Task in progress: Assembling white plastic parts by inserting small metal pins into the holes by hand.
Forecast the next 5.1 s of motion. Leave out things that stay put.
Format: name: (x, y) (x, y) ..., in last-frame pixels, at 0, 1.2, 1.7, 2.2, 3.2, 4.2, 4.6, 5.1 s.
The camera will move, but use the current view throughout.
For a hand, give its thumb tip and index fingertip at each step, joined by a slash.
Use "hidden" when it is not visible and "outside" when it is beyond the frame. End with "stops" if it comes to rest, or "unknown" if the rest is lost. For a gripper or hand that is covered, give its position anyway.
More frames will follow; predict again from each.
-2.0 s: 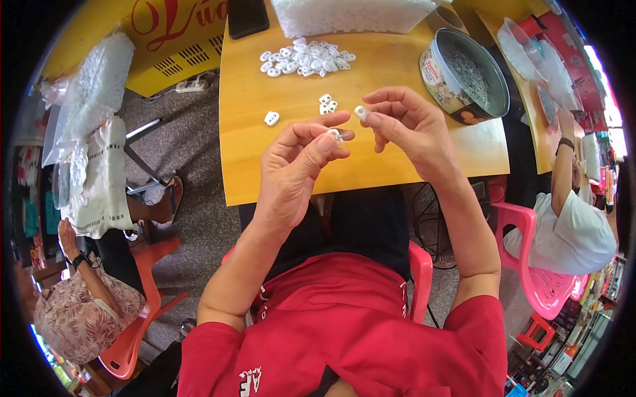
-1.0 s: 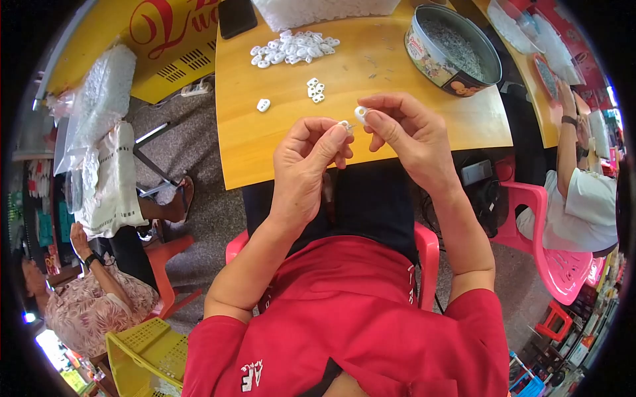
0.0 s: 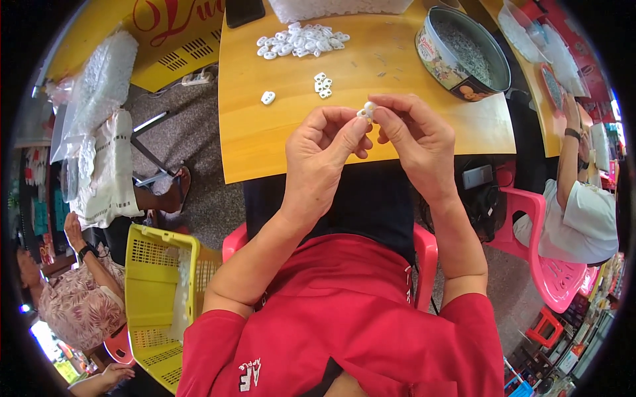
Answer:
white plastic two-hole insert: (362, 114) hidden (361, 115) (353, 120) (358, 146) hidden hidden hidden
white oval plastic shell: (370, 107) (377, 101) (367, 105) (360, 113) (362, 139) hidden hidden hidden
right hand: (379, 115)/(374, 99) (388, 110)/(384, 93) (379, 112)/(373, 97) (372, 120)/(365, 106) (370, 145)/(365, 131) (368, 97)/(362, 89) (360, 42)/(361, 36) (343, 43)/(347, 38)

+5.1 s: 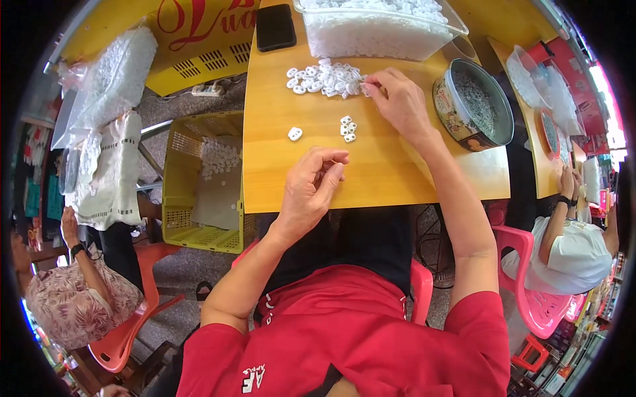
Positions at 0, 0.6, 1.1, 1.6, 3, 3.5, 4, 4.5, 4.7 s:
white plastic two-hole insert: (365, 88) (366, 99) (357, 144) (358, 158) (367, 162) (365, 160) (373, 165) (379, 179) (378, 181)
small metal pin: hidden hidden hidden hidden hidden hidden (385, 159) (385, 180) (384, 183)
left hand: (339, 167)/(344, 157) (336, 163)/(342, 153) (350, 150)/(350, 147) (357, 165)/(355, 164) (361, 163)/(364, 159) (360, 161)/(361, 157) (370, 167)/(369, 163) (377, 182)/(375, 179) (379, 186)/(375, 182)
right hand: (369, 86)/(372, 81) (373, 97)/(373, 98) (367, 142)/(361, 144) (367, 158)/(364, 156) (417, 131)/(420, 127) (419, 129)/(424, 127) (394, 168)/(389, 158) (391, 180)/(385, 158) (390, 184)/(384, 160)

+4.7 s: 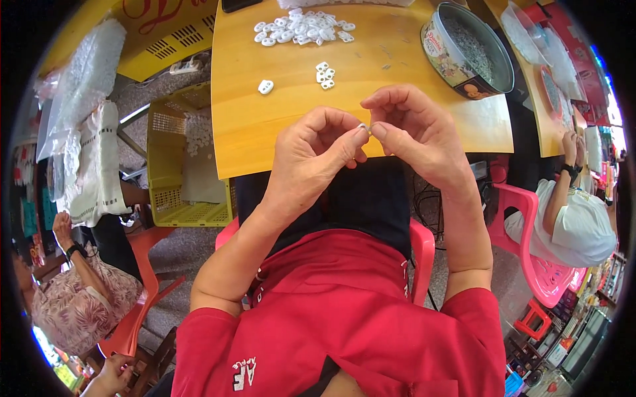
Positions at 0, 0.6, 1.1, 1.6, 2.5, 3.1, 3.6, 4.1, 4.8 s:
white plastic two-hole insert: (362, 127) (362, 128) (365, 124) (364, 118) (375, 143) (387, 160) (377, 157) (321, 134) (255, 155)
small metal pin: (369, 128) (368, 128) (371, 123) (375, 130) (382, 144) (394, 161) hidden hidden (263, 151)
left hand: (362, 132)/(359, 129) (362, 134)/(359, 130) (362, 128)/(363, 131) (361, 124)/(358, 125) (368, 147)/(367, 154) (381, 165)/(376, 167) (373, 162)/(371, 162) (319, 140)/(319, 143) (248, 159)/(259, 163)
right hand: (376, 129)/(367, 102) (377, 130)/(371, 119) (379, 125)/(375, 116) (374, 121)/(369, 118) (390, 144)/(394, 140) (393, 159)/(399, 157) (383, 158)/(387, 155) (329, 138)/(337, 143) (268, 97)/(266, 82)

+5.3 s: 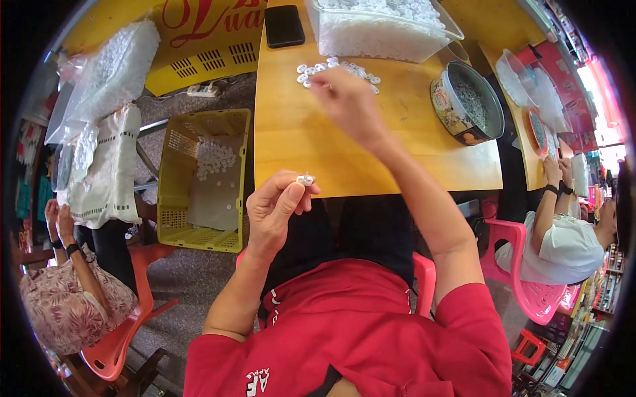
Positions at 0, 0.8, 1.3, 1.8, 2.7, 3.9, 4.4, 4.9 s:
white plastic two-hole insert: (305, 180) (329, 167) (342, 153) (360, 146) (383, 163) (384, 165) (383, 173) (386, 181)
small metal pin: (307, 174) (332, 160) (345, 146) (364, 140) (386, 157) (390, 160) (389, 169) (392, 181)
white oval plastic shell: hidden (358, 81) (361, 83) (378, 128) (392, 145) (392, 144) (403, 146) (403, 146)
left hand: (297, 187)/(310, 181) (319, 172)/(330, 169) (335, 157)/(344, 158) (353, 152)/(361, 151) (378, 169)/(384, 165) (380, 168)/(384, 169) (378, 175)/(381, 179) (383, 184)/(379, 189)
right hand: (314, 89)/(313, 78) (363, 88)/(363, 79) (366, 83)/(368, 76) (392, 126)/(376, 115) (393, 147)/(391, 137) (395, 143)/(395, 137) (401, 167)/(398, 163) (400, 182)/(402, 178)

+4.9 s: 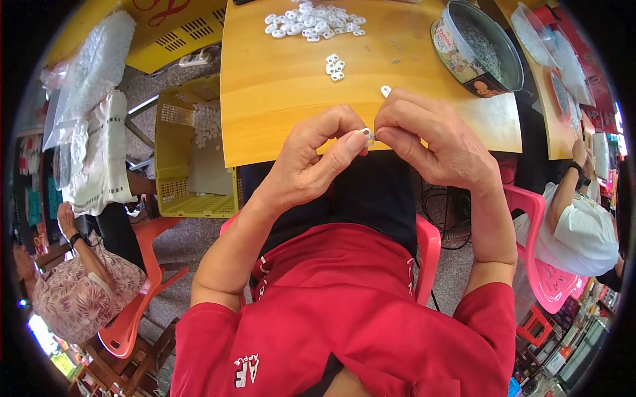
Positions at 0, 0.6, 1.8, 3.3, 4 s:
white plastic two-hole insert: (367, 135) (368, 132) (329, 108) (347, 107) (359, 122)
small metal pin: (374, 135) hidden (338, 108) hidden hidden
white oval plastic shell: (386, 90) (386, 90) (377, 90) (354, 102) (364, 113)
left hand: (361, 138)/(359, 146) (366, 137)/(361, 137) (325, 113)/(327, 106) (346, 112)/(344, 111) (358, 130)/(358, 124)
right hand: (385, 136)/(388, 130) (379, 136)/(385, 131) (381, 95)/(387, 87) (363, 113)/(359, 98) (379, 123)/(371, 108)

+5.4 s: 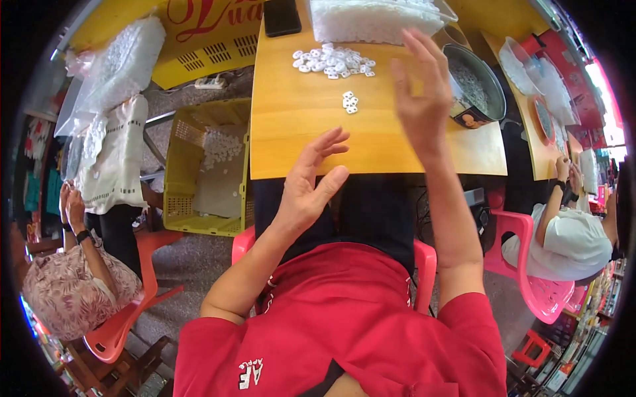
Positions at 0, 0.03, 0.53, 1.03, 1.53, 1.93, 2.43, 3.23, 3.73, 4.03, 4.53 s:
white plastic two-hole insert: hidden hidden hidden (346, 95) (346, 95) (346, 95) (346, 95) (346, 95) (340, 94) (345, 101) (357, 117)
left hand: (338, 166)/(332, 129) (341, 169)/(335, 130) (335, 143)/(338, 131) (344, 125)/(349, 109) (338, 126)/(343, 110) (330, 122)/(333, 109) (324, 121)/(327, 108) (332, 122)/(335, 111) (335, 123)/(337, 112) (333, 122)/(336, 111) (347, 124)/(351, 108)
right hand: (387, 61)/(404, 33) (399, 64)/(410, 41) (375, 80)/(375, 76) (358, 72)/(358, 65) (343, 72)/(346, 67) (340, 84)/(342, 80) (353, 93)/(352, 84) (367, 90)/(369, 85) (345, 91)/(346, 89) (339, 92)/(343, 90) (365, 114)/(359, 111)

